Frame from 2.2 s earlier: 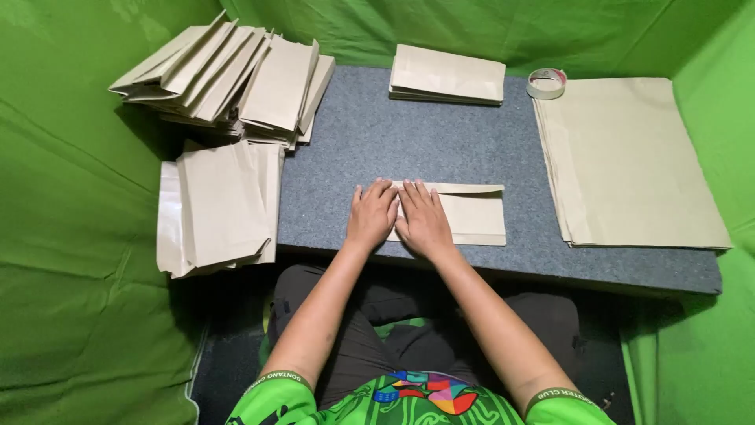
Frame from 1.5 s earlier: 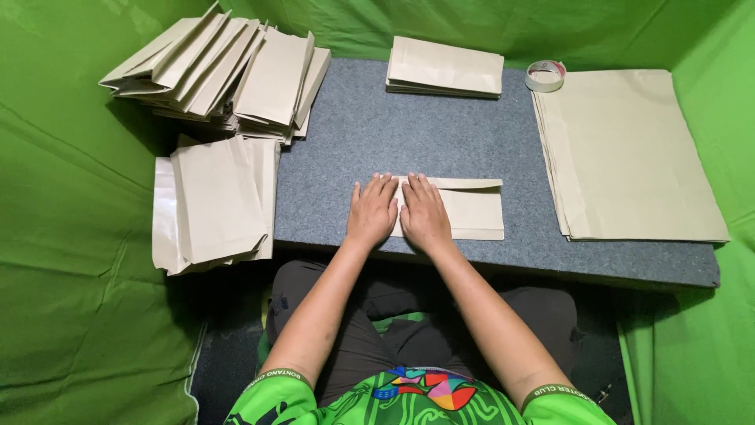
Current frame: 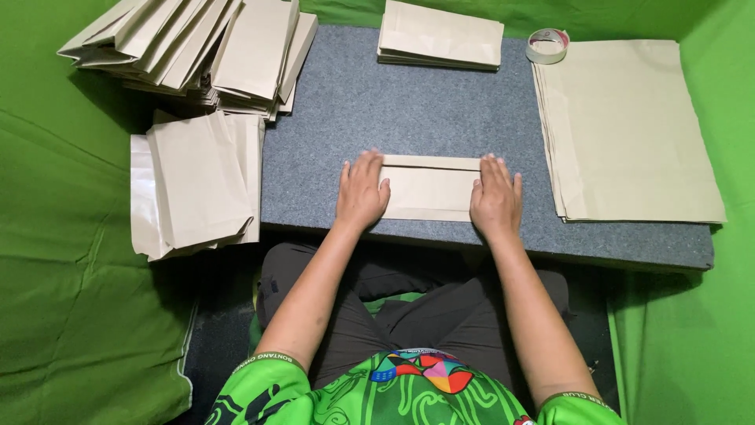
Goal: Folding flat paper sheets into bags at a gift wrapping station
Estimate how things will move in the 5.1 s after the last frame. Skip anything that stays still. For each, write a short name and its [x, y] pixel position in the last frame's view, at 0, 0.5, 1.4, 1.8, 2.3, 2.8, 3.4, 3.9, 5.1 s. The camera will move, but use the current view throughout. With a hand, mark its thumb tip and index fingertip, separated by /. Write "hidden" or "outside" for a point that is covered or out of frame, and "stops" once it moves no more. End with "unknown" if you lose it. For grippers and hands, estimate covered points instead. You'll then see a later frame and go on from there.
right hand: [476, 182]/[483, 162] [478, 187]/[491, 162] [391, 160]/[387, 148] [393, 152]/[387, 148] [487, 158]/[483, 157] [414, 161]/[411, 152] [393, 157]/[389, 146] [471, 167]/[472, 152] [470, 168]/[473, 152]

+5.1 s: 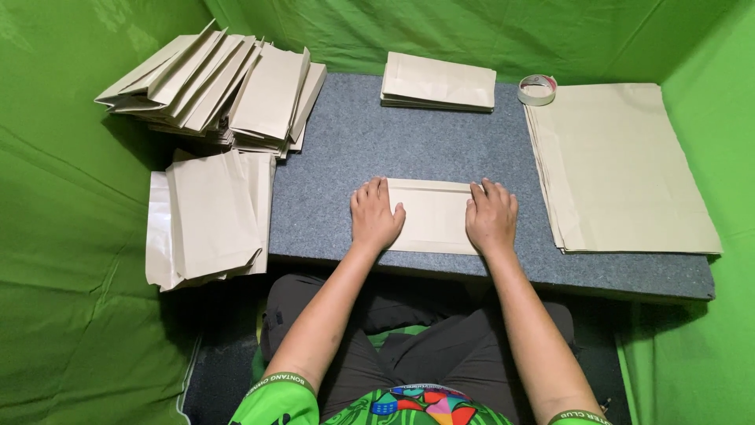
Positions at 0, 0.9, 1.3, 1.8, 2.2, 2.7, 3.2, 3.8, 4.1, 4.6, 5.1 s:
left hand: [400, 208]/[384, 182] [401, 208]/[384, 181] [391, 203]/[385, 180] [395, 207]/[384, 181] [395, 206]/[384, 181] [394, 207]/[383, 180] [390, 221]/[384, 195] [384, 249]/[388, 202] stops
right hand: [470, 201]/[472, 187] [464, 200]/[472, 186] [385, 197]/[394, 174] [463, 203]/[476, 182] [421, 204]/[426, 168] [457, 206]/[465, 179] [479, 212]/[488, 184] [391, 257]/[390, 249] [386, 258]/[387, 249] [440, 269]/[441, 262] [495, 267]/[495, 267]

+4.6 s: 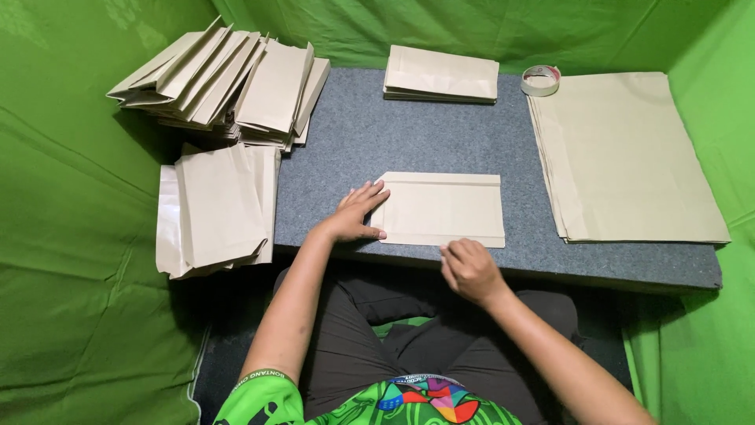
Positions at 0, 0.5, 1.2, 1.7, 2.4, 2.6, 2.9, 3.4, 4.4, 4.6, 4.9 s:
left hand: [387, 241]/[390, 193] [388, 241]/[390, 193] [386, 241]/[390, 196] [386, 242]/[389, 196] [386, 243]/[389, 197] [386, 242]/[388, 194] [384, 240]/[389, 196] [391, 224]/[388, 197] [385, 192]/[393, 175] [385, 193]/[391, 180] [388, 193]/[393, 190]
right hand: [441, 258]/[442, 251] [496, 256]/[496, 256] [397, 253]/[396, 239] [488, 257]/[485, 254] [398, 203]/[397, 179] [411, 199]/[413, 177] [469, 196]/[475, 176] [482, 201]/[485, 182] [463, 189]/[465, 180] [467, 189]/[469, 187] [467, 190]/[469, 192]

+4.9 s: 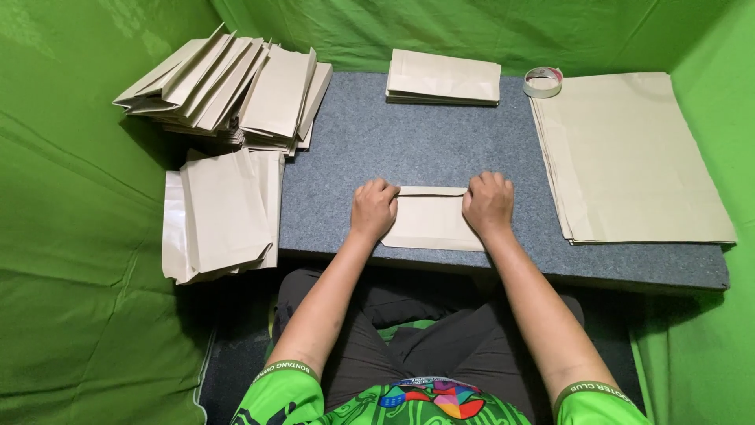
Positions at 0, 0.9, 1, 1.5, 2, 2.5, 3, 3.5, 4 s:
right hand: [471, 192]/[474, 194] [414, 209]/[416, 184] [433, 211]/[434, 186] [485, 210]/[494, 183] [404, 210]/[403, 185] [477, 211]/[484, 187] [493, 207]/[500, 189] [403, 211]/[403, 188] [477, 207]/[480, 187]

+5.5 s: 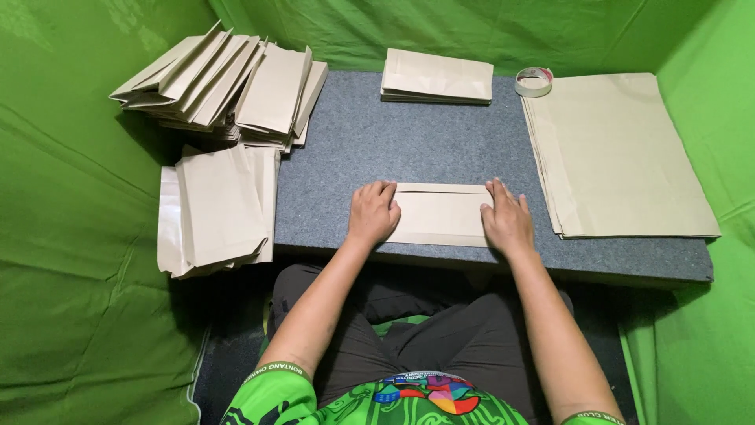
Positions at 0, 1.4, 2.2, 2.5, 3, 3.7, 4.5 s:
left hand: [395, 205]/[394, 188] [396, 206]/[395, 187] [380, 196]/[378, 187] [397, 208]/[392, 193] [402, 210]/[397, 187] stops
right hand: [482, 205]/[494, 182] [494, 205]/[501, 181] [499, 205]/[502, 194] [499, 205]/[502, 197] [496, 204]/[496, 201] [403, 198]/[402, 169] [408, 199]/[401, 167]

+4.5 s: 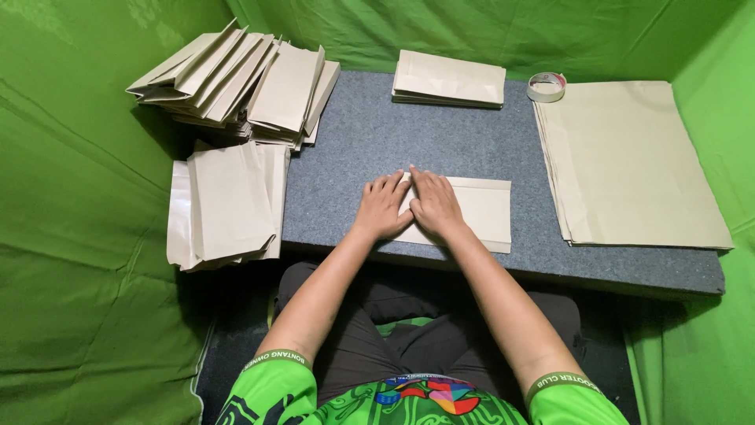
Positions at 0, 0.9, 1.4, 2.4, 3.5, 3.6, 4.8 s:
left hand: [412, 211]/[408, 185] [411, 208]/[409, 185] [413, 208]/[409, 185] [413, 209]/[409, 185] [392, 191]/[382, 186] [392, 192]/[383, 186] [409, 212]/[407, 199]
right hand: [417, 200]/[411, 168] [488, 203]/[512, 174] [405, 233]/[404, 169] [457, 247]/[458, 179] [509, 212]/[515, 204] stops

